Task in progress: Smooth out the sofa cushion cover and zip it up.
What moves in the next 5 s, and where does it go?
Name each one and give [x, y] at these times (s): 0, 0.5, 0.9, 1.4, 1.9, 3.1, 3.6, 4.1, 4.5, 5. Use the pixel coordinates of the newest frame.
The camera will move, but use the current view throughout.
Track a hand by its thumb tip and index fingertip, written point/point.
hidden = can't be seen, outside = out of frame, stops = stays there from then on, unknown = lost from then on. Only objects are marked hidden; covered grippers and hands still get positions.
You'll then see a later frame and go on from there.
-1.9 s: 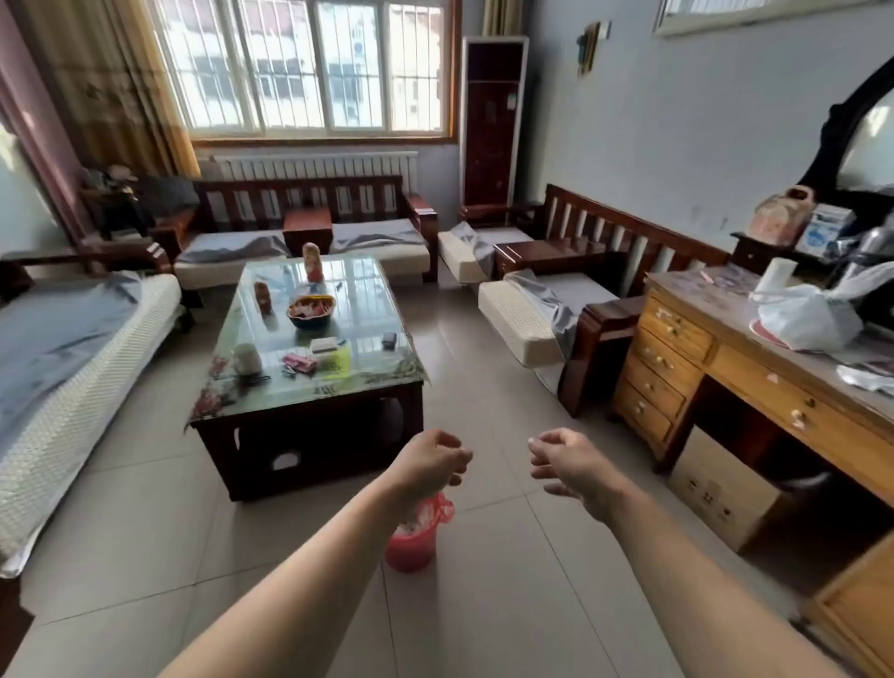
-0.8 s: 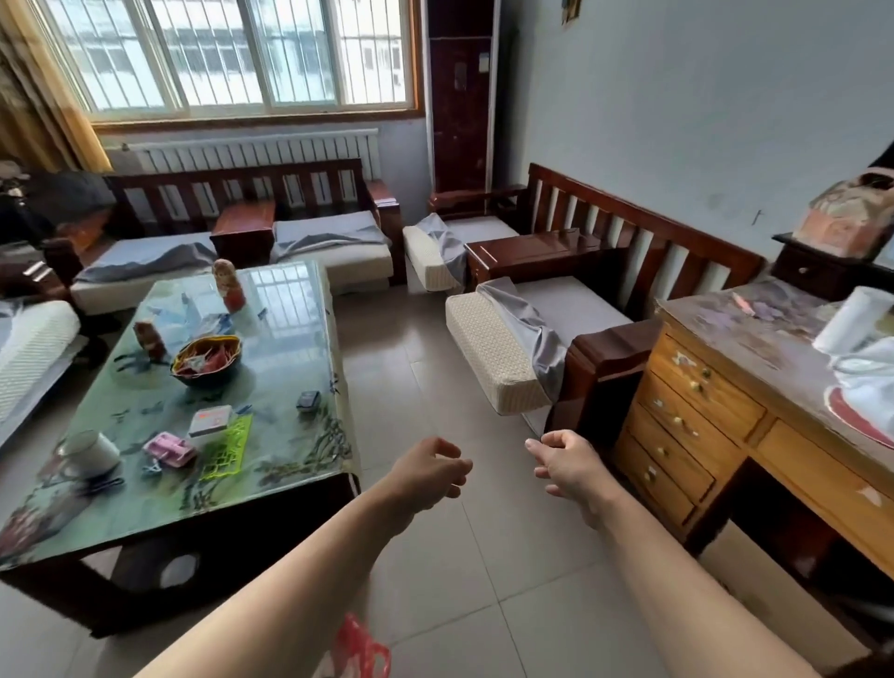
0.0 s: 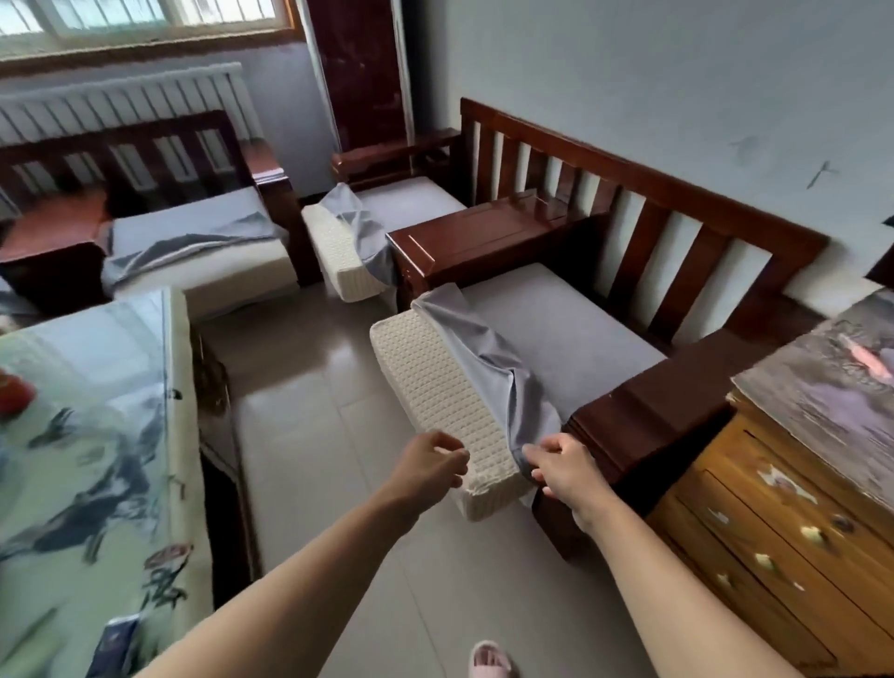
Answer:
sofa seat cushion with gray cover: [506, 363] [506, 363] [506, 363] [501, 365] [486, 366] [475, 397] [473, 393] [476, 378] stops
left hand: [464, 451]/[466, 451] [464, 377]/[474, 377] [471, 371]/[480, 366] [506, 375]/[515, 371] [441, 419]/[443, 412] [433, 485]/[437, 486] [451, 482]/[444, 478] [422, 431]/[413, 419] [424, 396]/[411, 396] [398, 391]/[398, 390]
right hand: [518, 445]/[529, 441] [502, 400]/[510, 397] [485, 393]/[498, 393] [513, 406]/[514, 402] [453, 441]/[457, 442] [457, 504]/[451, 508] [464, 507]/[469, 505] [445, 472]/[445, 452] [424, 441]/[436, 418] [397, 420]/[418, 396]

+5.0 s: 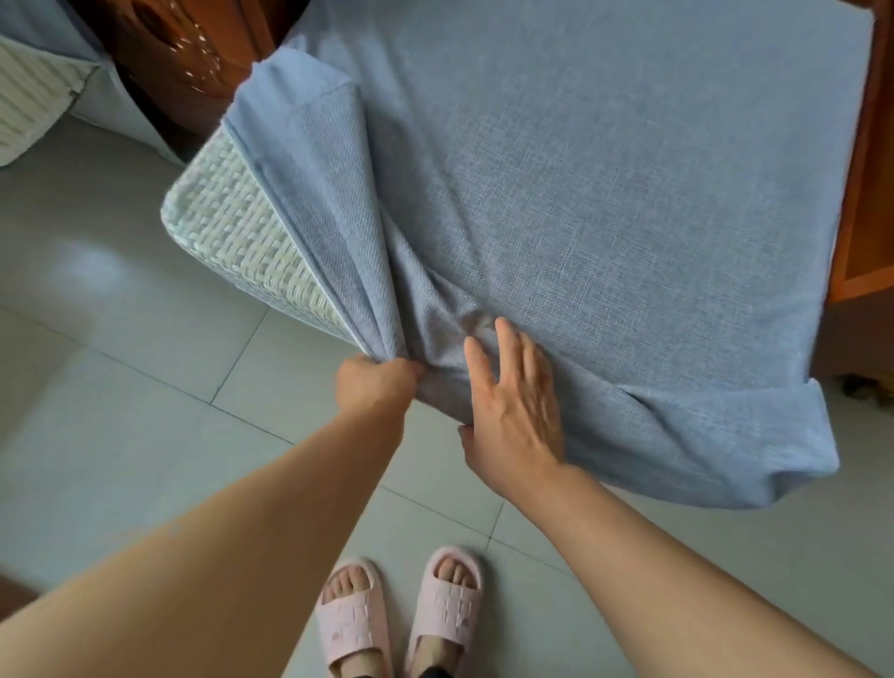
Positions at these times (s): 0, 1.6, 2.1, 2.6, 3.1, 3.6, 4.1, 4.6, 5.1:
sofa seat cushion with gray cover: [538, 231] [569, 152] outside outside outside hidden hidden hidden hidden
right hand: [471, 441]/[477, 352] [574, 301]/[558, 228] [699, 154]/[646, 64] unknown

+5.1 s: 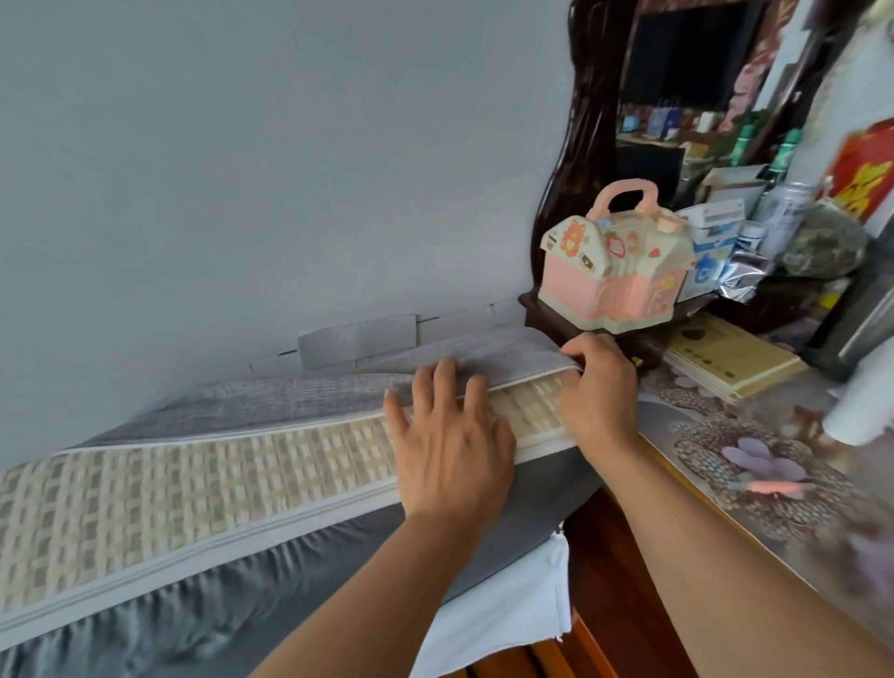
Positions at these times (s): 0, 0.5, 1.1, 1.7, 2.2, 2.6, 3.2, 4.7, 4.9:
sofa seat cushion with gray cover: [300, 517] [335, 525] [262, 561] [146, 593] [114, 626] [63, 612] outside outside outside
left hand: [493, 420]/[470, 400] [482, 433]/[473, 417] [251, 439]/[263, 409] outside outside outside outside outside outside
right hand: [578, 367]/[566, 351] [612, 432]/[604, 436] [427, 452]/[407, 435] [21, 481]/[29, 466] [49, 525]/outside outside outside outside outside

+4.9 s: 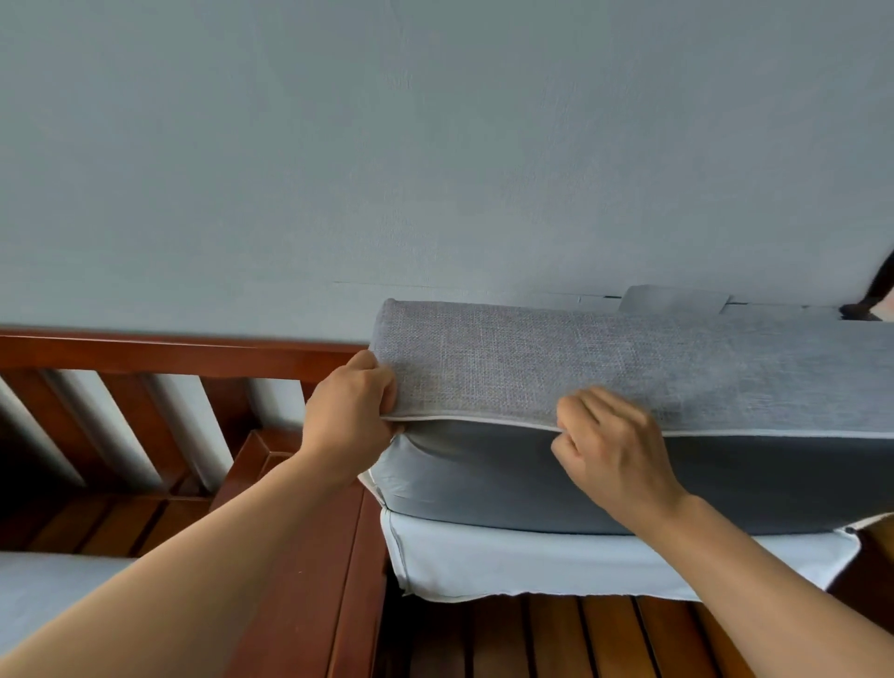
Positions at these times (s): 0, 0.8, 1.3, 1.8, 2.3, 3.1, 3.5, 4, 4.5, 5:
sofa seat cushion with gray cover: [622, 447] [644, 437] [740, 439] [728, 431] [729, 452] [827, 479] [851, 475] [831, 460] [796, 452] [765, 439]
left hand: [383, 424]/[374, 412] [742, 447]/[762, 371] [771, 470]/[810, 389] [865, 446]/outside [861, 533]/[891, 510] outside outside outside outside outside
right hand: [591, 419]/[577, 433] outside outside outside [893, 526]/[889, 520] outside outside outside [875, 512]/[870, 521] [828, 521]/[827, 516]

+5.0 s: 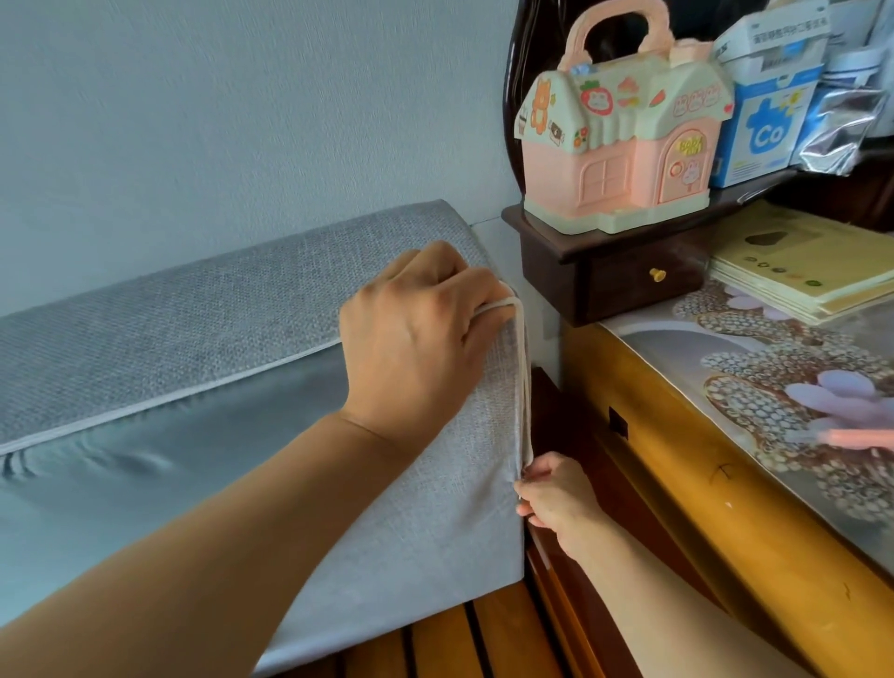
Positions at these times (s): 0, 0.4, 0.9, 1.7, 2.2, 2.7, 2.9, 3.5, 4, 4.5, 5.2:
sofa seat cushion with gray cover: [272, 440] [270, 445] [244, 450] [90, 515] [49, 549] outside outside outside outside outside outside
left hand: [505, 285]/[489, 305] [505, 286]/[489, 306] [506, 295]/[478, 313] [345, 371]/[327, 371] outside outside outside outside outside outside outside
right hand: [517, 484]/[519, 476] [538, 472]/[528, 491] [551, 320]/[548, 361] [442, 281]/[440, 340] [210, 363]/[196, 422] outside outside outside outside outside outside

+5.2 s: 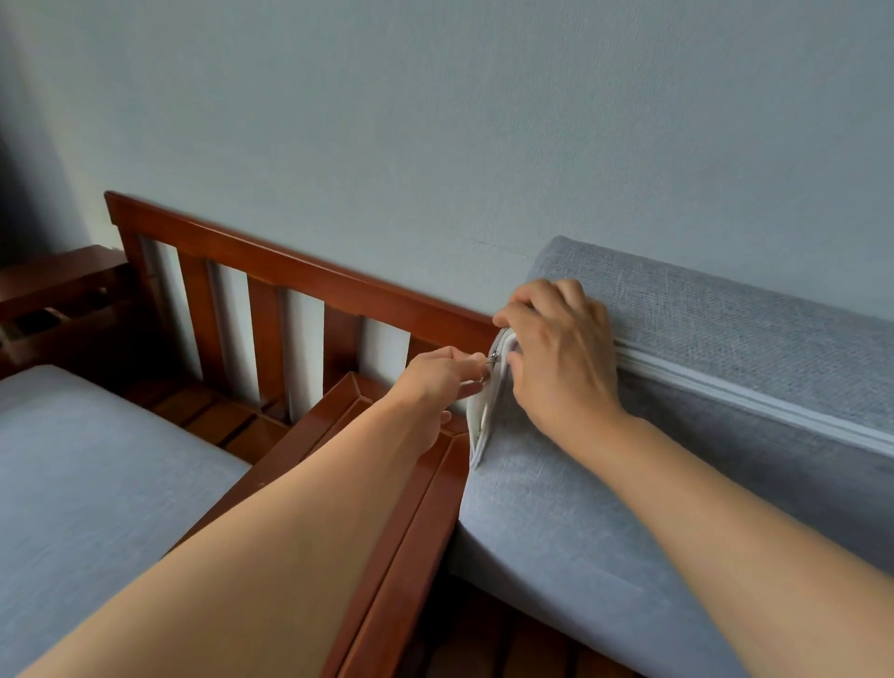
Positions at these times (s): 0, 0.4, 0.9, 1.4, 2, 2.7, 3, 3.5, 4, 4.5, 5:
sofa seat cushion with gray cover: [684, 454] [673, 460] [647, 471] [676, 472] [820, 490] outside outside outside outside outside outside
left hand: [488, 357]/[474, 370] [479, 375]/[460, 385] [465, 450]/[457, 466] [473, 449]/[466, 452] [669, 407]/[735, 311] [816, 624]/outside outside outside outside outside outside
right hand: [518, 360]/[504, 331] [525, 347]/[513, 333] [491, 427]/[491, 385] [498, 431]/[495, 400] [760, 488]/[829, 386] outside outside outside outside outside outside

